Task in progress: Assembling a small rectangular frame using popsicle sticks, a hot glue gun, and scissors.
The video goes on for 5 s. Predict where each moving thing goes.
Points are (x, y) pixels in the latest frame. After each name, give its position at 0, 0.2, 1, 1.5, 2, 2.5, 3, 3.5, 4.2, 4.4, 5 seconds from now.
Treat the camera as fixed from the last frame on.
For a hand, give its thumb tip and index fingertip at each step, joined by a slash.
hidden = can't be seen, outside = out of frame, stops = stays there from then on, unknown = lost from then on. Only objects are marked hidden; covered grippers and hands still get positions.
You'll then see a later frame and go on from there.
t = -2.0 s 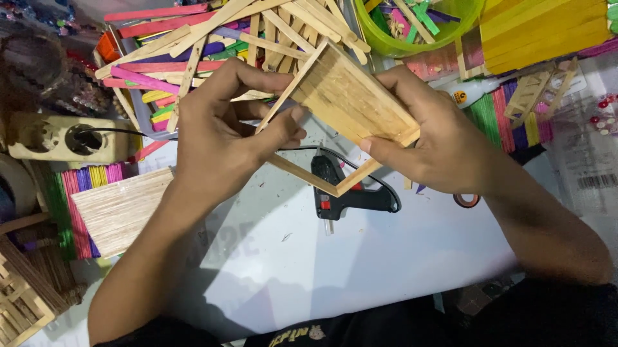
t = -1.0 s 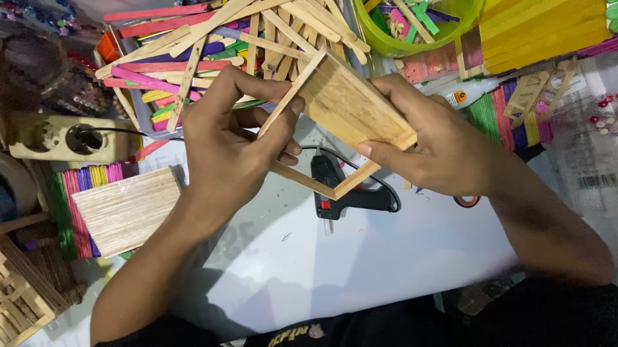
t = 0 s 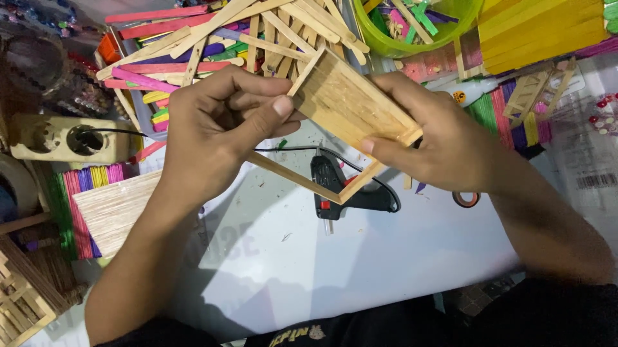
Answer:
wooden popsicle stick frame: (334, 123) (335, 119) (342, 119) (347, 126) (256, 64) (293, 79) (301, 77) (249, 62) (232, 47) (254, 57) (323, 112)
black hot glue gun: (340, 191) (340, 191) (340, 191) (340, 191) (340, 191) (340, 191) (340, 191) (340, 191) (344, 185) (396, 160) (389, 106)
left hand: (287, 107)/(288, 92) (281, 104)/(280, 88) (284, 104)/(272, 93) (291, 108)/(275, 99) (158, 40)/(127, 47) (208, 72)/(177, 78) (216, 72)/(185, 75) (144, 32)/(114, 44) (131, 21)/(107, 29) (166, 35)/(132, 41) (278, 94)/(257, 94)
right hand: (367, 143)/(355, 94) (380, 127)/(362, 69) (375, 135)/(365, 86) (368, 144)/(369, 67) (377, 192)/(356, 159) (368, 134)/(344, 113) (374, 129)/(353, 97) (367, 176)/(351, 141) (379, 198)/(340, 167) (442, 173)/(387, 136) (395, 139)/(399, 90)

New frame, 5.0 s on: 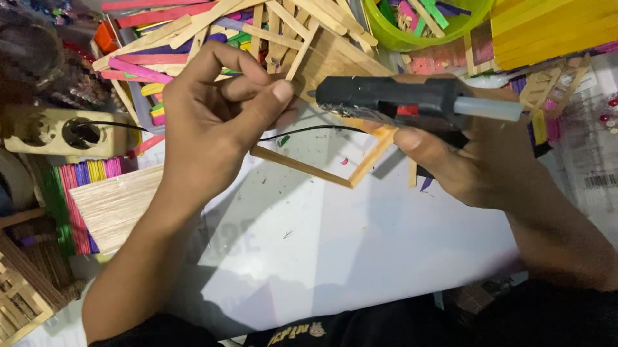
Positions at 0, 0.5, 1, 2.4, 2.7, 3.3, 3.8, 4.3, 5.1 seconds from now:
wooden popsicle stick frame: (332, 108) (338, 111) stops
black hot glue gun: (401, 103) (402, 100) (401, 100) (398, 93) (399, 91) (401, 91) (400, 92) (404, 90) (412, 78)
left hand: (285, 89)/(263, 89) (295, 91)/(271, 90) (296, 91)/(273, 88) (302, 96)/(280, 94) (302, 95)/(281, 93) (304, 95)/(282, 93) (302, 93)/(280, 92) (300, 91)/(277, 89) (295, 91)/(274, 87)
right hand: (405, 137)/(410, 86) (399, 125)/(405, 84) (394, 130)/(451, 150) (389, 125)/(420, 107) (389, 127)/(423, 112) (387, 125)/(424, 127) (390, 127)/(439, 134) (402, 120)/(407, 145) (415, 107)/(525, 36)

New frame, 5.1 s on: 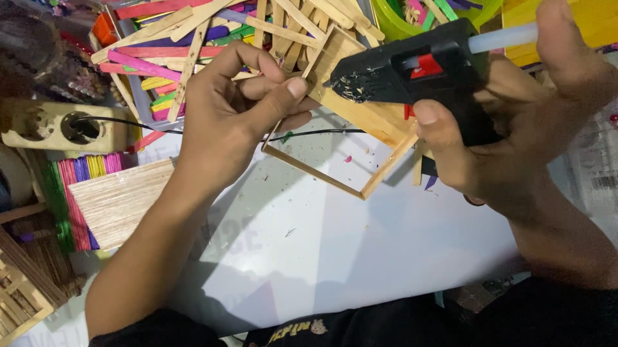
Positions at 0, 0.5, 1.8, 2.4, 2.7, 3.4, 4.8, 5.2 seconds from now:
black hot glue gun: (425, 75) (417, 81) (418, 78) (418, 77) (418, 78) (423, 77) (396, 89) (391, 93)
right hand: (423, 106)/(549, 32) (414, 110)/(496, 63) (422, 107)/(507, 36) (425, 111)/(504, 45) (425, 111)/(495, 45) (430, 109)/(507, 43) (395, 106)/(422, 66) (390, 111)/(419, 67)

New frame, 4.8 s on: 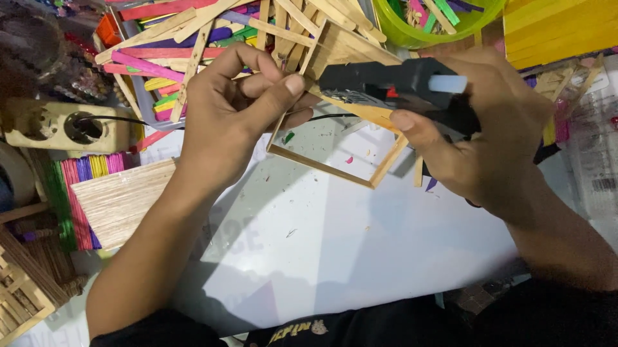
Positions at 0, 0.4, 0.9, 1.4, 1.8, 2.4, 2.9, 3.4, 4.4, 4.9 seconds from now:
black hot glue gun: (398, 91) (393, 94) (393, 92) (393, 88) (391, 90) (398, 93) (403, 89) (410, 91) (413, 90) (400, 91)
right hand: (397, 108)/(423, 68) (392, 113)/(421, 69) (390, 115)/(427, 65) (386, 113)/(431, 62) (384, 113)/(427, 69) (394, 113)/(433, 64) (400, 109)/(438, 68) (408, 109)/(437, 68) (413, 112)/(438, 62) (400, 110)/(429, 77)

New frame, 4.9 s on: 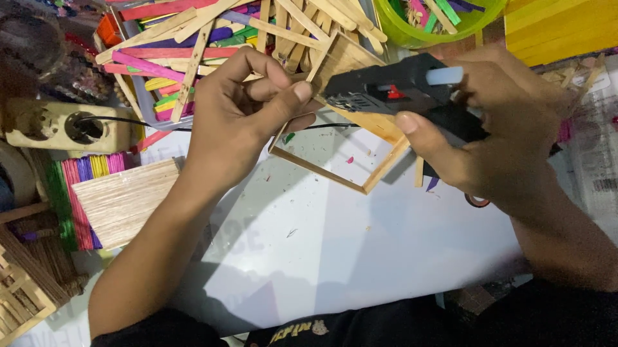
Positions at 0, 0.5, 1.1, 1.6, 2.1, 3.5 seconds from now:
black hot glue gun: (401, 92) (399, 94) (413, 91) (421, 89) stops
right hand: (401, 110)/(430, 78) (399, 117)/(433, 79) (414, 109)/(445, 81) (418, 110)/(448, 82) (418, 115)/(454, 79) (418, 114)/(448, 68)

